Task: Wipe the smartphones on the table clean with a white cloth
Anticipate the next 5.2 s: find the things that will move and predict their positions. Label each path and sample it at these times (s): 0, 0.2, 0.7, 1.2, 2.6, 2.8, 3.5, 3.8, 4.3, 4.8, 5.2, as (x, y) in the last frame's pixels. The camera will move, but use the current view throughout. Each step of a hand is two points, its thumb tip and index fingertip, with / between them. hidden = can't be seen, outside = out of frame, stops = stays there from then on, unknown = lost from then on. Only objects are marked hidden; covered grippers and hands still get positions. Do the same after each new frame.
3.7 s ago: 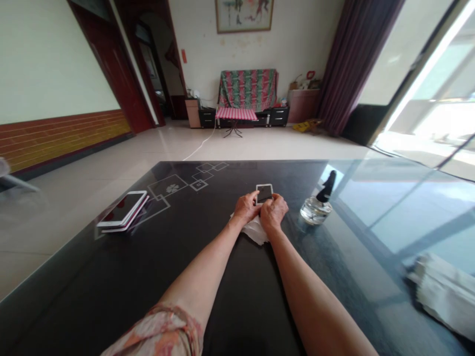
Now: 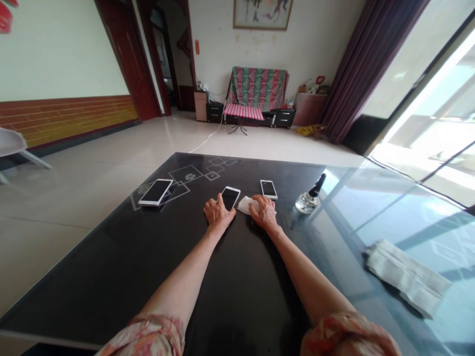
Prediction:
white wiping cloth: (249, 206) (250, 206) (253, 207) (246, 201) (243, 197) (240, 193) (242, 192) (241, 196) (238, 204) (244, 194) (245, 208)
right hand: (251, 204)/(251, 199) (247, 207)/(251, 198) (249, 209)/(245, 203) (245, 204)/(236, 197) (237, 197)/(230, 194) (232, 192)/(227, 190) (235, 191)/(229, 189) (234, 196)/(227, 193) (235, 203)/(226, 200) (238, 192)/(231, 189) (240, 209)/(231, 204)

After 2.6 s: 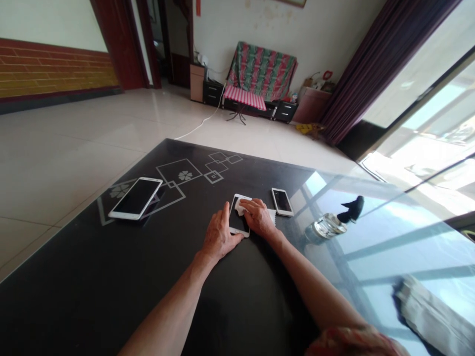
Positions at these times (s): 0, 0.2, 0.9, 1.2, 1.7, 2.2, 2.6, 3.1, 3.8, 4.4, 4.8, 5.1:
white wiping cloth: (252, 211) (249, 205) (251, 203) (250, 209) (248, 221) (254, 206) (258, 229) (258, 222) (253, 212) (250, 222) (251, 202) (250, 215)
left hand: (239, 233)/(230, 200) (240, 233)/(228, 201) (241, 232)/(227, 200) (238, 231)/(227, 200) (237, 230)/(228, 201) (236, 231)/(230, 202) (234, 229)/(230, 203) (228, 229)/(231, 205) stops
right hand: (246, 210)/(237, 205) (240, 203)/(233, 198) (243, 202)/(235, 198) (242, 210)/(234, 204) (245, 221)/(233, 215) (248, 204)/(238, 199) (252, 231)/(240, 222) (252, 220)/(242, 213) (245, 212)/(239, 205) (242, 221)/(234, 215) (244, 198)/(237, 196) (242, 213)/(234, 209)

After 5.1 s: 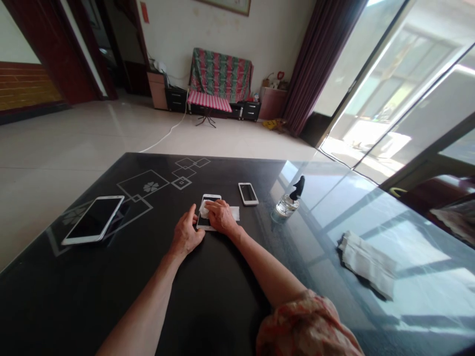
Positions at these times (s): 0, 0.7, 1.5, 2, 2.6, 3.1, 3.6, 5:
white wiping cloth: (218, 211) (220, 212) (219, 220) (217, 201) (224, 212) (224, 210) stops
left hand: (198, 228)/(196, 204) (198, 228)/(196, 205) (198, 227)/(197, 204) (199, 229)/(197, 205) (199, 227)/(202, 219) (198, 227)/(203, 223) (200, 221)/(203, 217) (200, 221)/(203, 216)
right hand: (211, 210)/(202, 209) (212, 212)/(203, 211) (211, 223)/(200, 221) (210, 200)/(201, 198) (218, 211)/(209, 208) (217, 209)/(208, 206) (217, 205)/(209, 202) (217, 206)/(209, 202)

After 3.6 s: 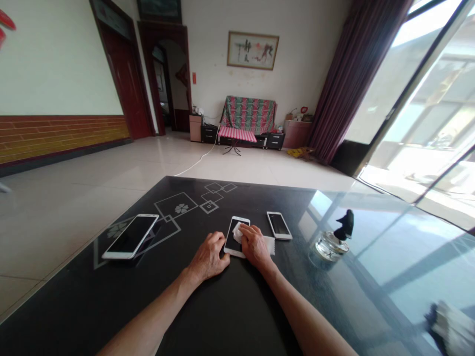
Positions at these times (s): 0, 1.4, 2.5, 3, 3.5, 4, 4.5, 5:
white wiping cloth: (252, 239) (252, 239) (252, 238) (253, 239) (255, 242) (255, 241) (254, 243) (255, 254)
right hand: (244, 235)/(236, 230) (244, 236)/(235, 230) (247, 237)/(238, 233) (248, 235)/(239, 231) (248, 236)/(241, 236) (247, 236)/(242, 236) (245, 238)/(241, 240) (243, 253)/(238, 255)

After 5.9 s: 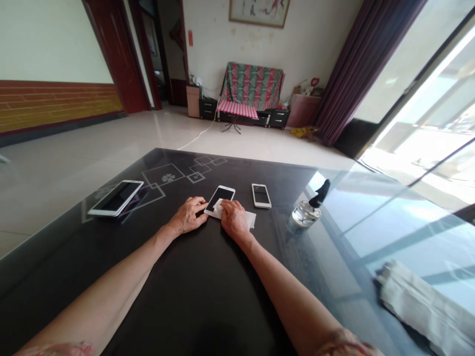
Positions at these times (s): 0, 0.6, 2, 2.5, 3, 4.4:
white wiping cloth: (233, 215) (235, 198) stops
right hand: (224, 209)/(218, 205) (228, 193)/(222, 191) stops

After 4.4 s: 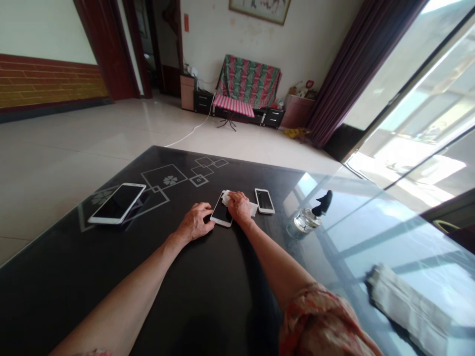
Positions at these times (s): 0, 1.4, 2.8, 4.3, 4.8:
white wiping cloth: (239, 204) (236, 197) (242, 203) (242, 206) (242, 213)
right hand: (232, 200)/(226, 197) (229, 194)/(221, 191) (236, 201)/(227, 196) (231, 203)/(227, 205) (230, 209)/(222, 205)

